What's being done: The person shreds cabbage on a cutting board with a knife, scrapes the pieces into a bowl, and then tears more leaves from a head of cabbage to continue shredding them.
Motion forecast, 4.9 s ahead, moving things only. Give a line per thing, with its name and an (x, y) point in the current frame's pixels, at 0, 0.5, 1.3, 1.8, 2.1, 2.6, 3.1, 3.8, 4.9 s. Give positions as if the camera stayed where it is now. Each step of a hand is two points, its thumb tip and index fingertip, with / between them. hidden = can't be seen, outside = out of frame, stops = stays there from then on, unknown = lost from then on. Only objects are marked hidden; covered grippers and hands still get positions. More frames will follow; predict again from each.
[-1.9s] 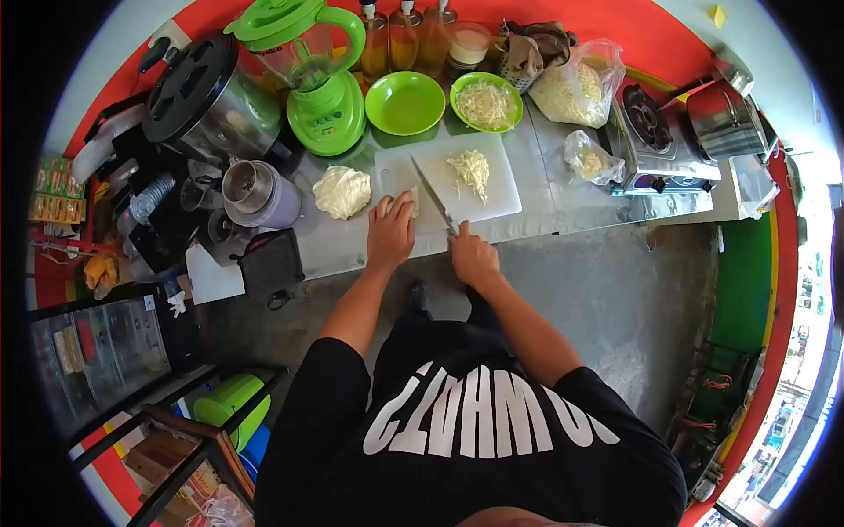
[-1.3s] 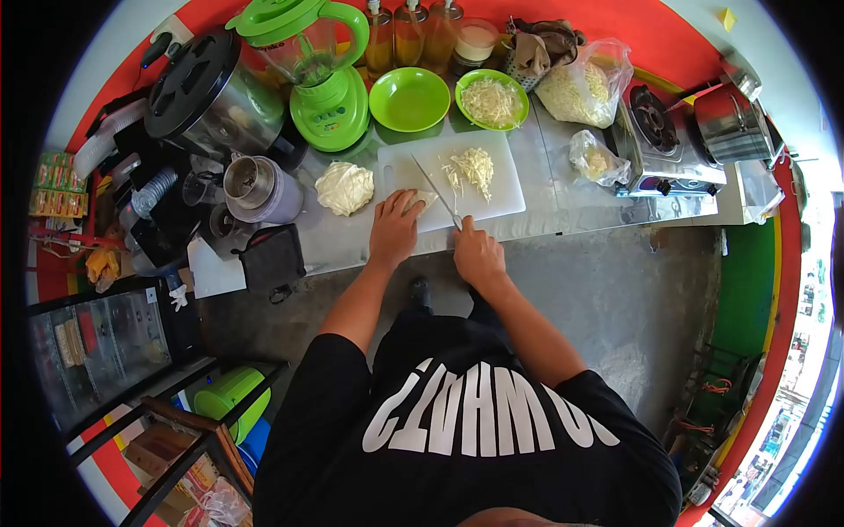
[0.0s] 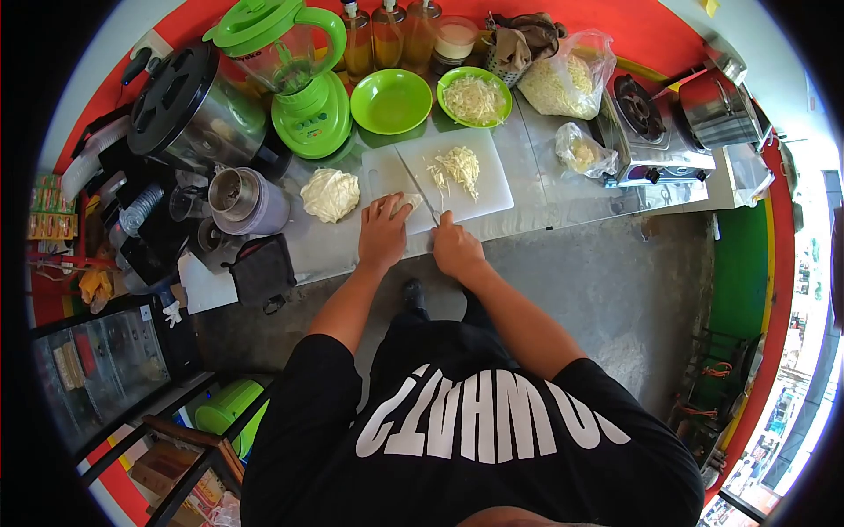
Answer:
kitchen knife: (418, 187) (418, 192) (416, 193) (413, 190) (413, 195) (408, 187) (411, 193) (407, 189) (400, 186)
right hand: (434, 231)/(446, 228) (433, 239)/(446, 234) (438, 248)/(444, 232) (438, 242)/(442, 232) (436, 247)/(442, 236) (434, 237)/(439, 224) (433, 241)/(439, 229) (430, 231)/(434, 219) (425, 236)/(430, 223)

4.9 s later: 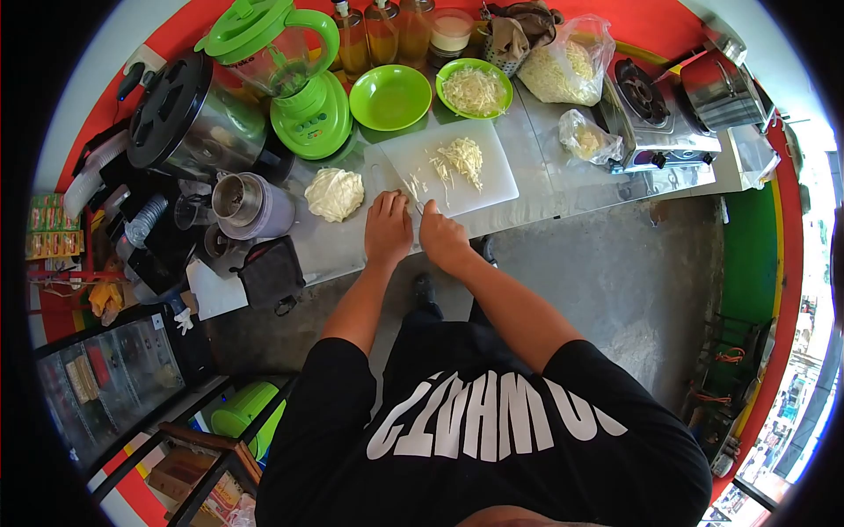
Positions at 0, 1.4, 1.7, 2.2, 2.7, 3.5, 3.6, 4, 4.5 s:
kitchen knife: (404, 182) (451, 177) (448, 213) (468, 176) (418, 194) (410, 198) (409, 197) (407, 198) (403, 190)
left hand: (404, 212)/(405, 200) (406, 213)/(406, 202) (407, 211)/(407, 201) (404, 215)/(405, 202) (407, 233)/(404, 206) (403, 235)/(404, 214) stops
right hand: (432, 231)/(436, 217) (478, 223)/(487, 213) (485, 240)/(492, 231) (500, 209)/(507, 202) (450, 226)/(459, 220) (434, 241)/(448, 235) (430, 241)/(443, 235) (430, 243)/(441, 237) (434, 234)/(440, 227)

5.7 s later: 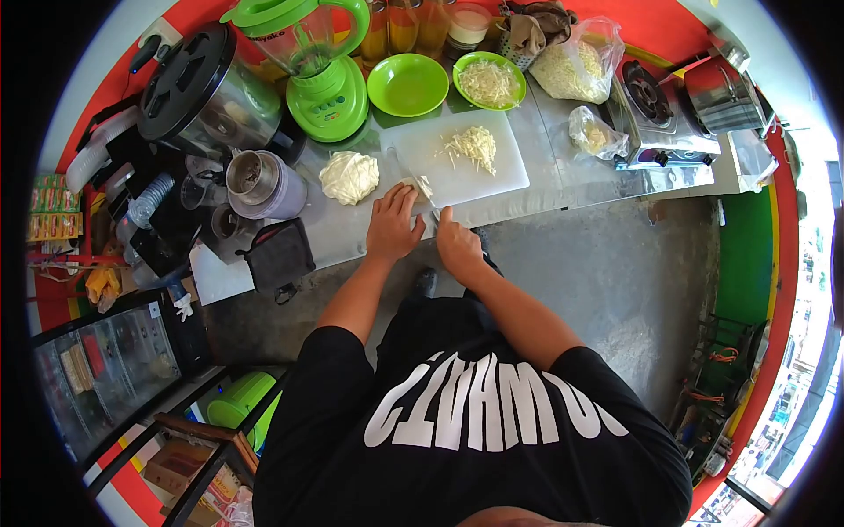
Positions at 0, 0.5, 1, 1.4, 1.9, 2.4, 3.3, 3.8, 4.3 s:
kitchen knife: (418, 187) (414, 185) (442, 164) (430, 184) (432, 183) (437, 178) (427, 174) (431, 180) (430, 184)
small piece of cabbage: (409, 187) (406, 184) (413, 184) (412, 185) (424, 191) (425, 190) (422, 189) stops
right hand: (446, 237)/(450, 221) (442, 232)/(446, 218) (469, 216)/(474, 203) (454, 225)/(465, 216) (453, 226)/(462, 215) (455, 220)/(468, 221) (446, 218)/(459, 213) (454, 226)/(465, 219) (454, 229)/(460, 222)

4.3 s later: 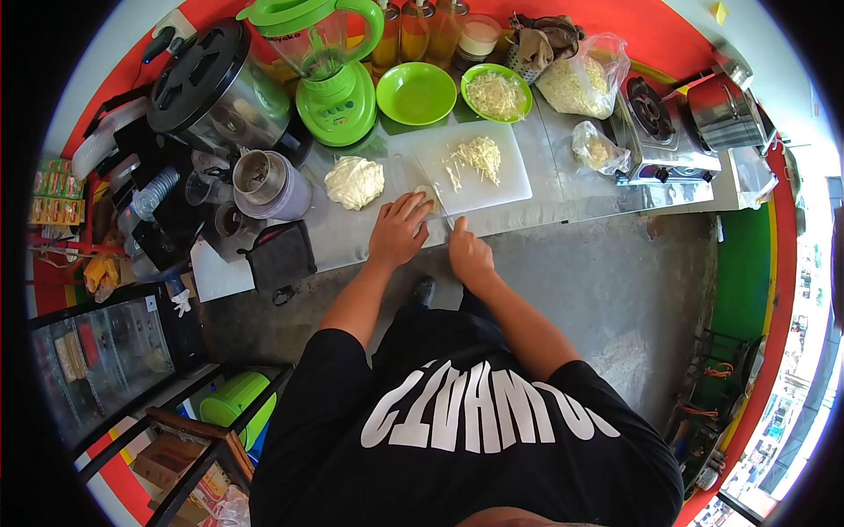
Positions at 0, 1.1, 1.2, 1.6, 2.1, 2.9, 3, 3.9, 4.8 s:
kitchen knife: (434, 192) (454, 182) (465, 177) (445, 191) (435, 185) (435, 190) (433, 183) (432, 191) (426, 193)
right hand: (456, 238)/(462, 231) (464, 230)/(476, 228) (470, 221)/(481, 222) (455, 232)/(468, 233) (443, 226)/(457, 225) (440, 237)/(453, 235) (441, 229)/(454, 226) (443, 234)/(455, 234) (438, 235)/(451, 233)

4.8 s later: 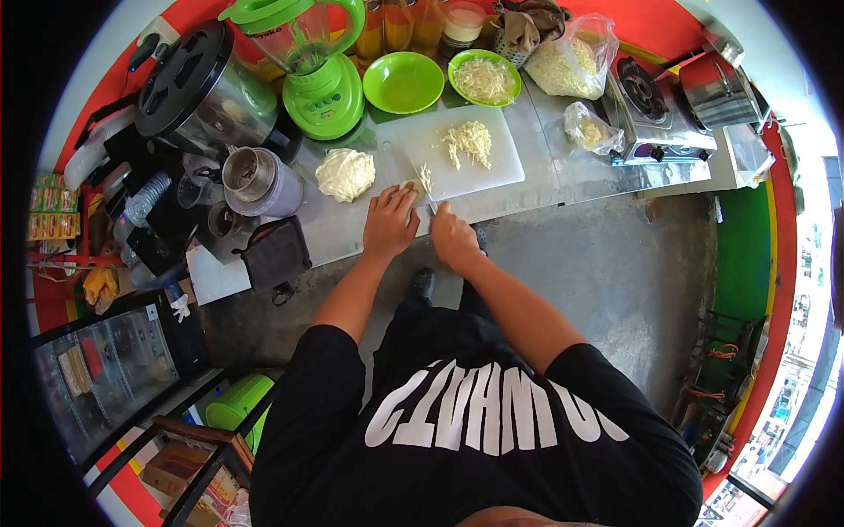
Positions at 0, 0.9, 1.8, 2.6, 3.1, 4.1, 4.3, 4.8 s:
kitchen knife: (418, 180) (431, 179) (430, 183) (426, 185) (423, 179) (425, 183) (430, 176) (457, 168)
small piece of cabbage: hidden (413, 187) (414, 185) (413, 187) (412, 183) (419, 188) (420, 189) (436, 178)
right hand: (432, 222)/(446, 220) (454, 221)/(467, 218) (459, 218)/(467, 210) (450, 220)/(460, 212) (444, 214)/(453, 206) (447, 213)/(457, 205) (460, 208)/(469, 199) (483, 205)/(490, 197)

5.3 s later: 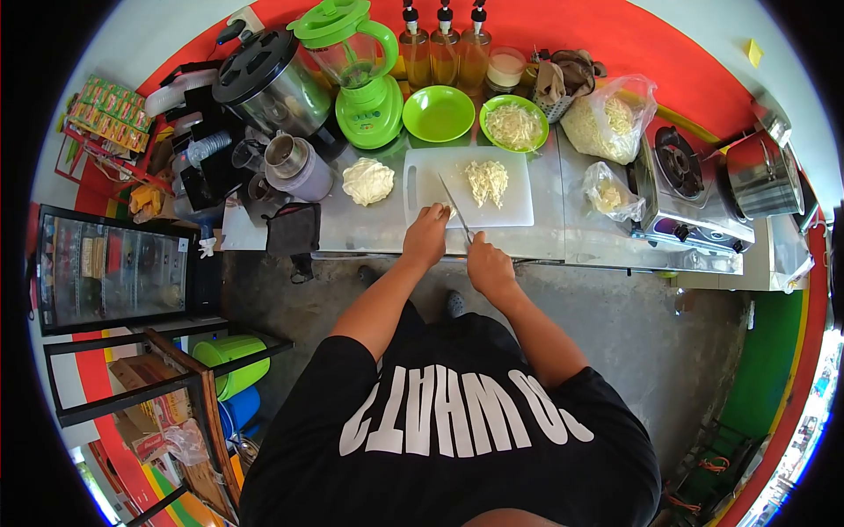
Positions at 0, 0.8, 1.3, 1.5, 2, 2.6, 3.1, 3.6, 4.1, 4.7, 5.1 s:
kitchen knife: (455, 207) (449, 198) (448, 202) (445, 194) (445, 192) (446, 203) (446, 206) (445, 204) (471, 187) (445, 205) (445, 198)
right hand: (472, 251)/(481, 245) (465, 245)/(471, 235) (462, 253)/(470, 239) (462, 247)/(469, 233) (459, 246)/(467, 228) (459, 253)/(467, 237) (457, 251)/(465, 241) (458, 253)/(469, 232) (482, 232)/(486, 223) (465, 253)/(473, 239) (462, 248)/(467, 235)

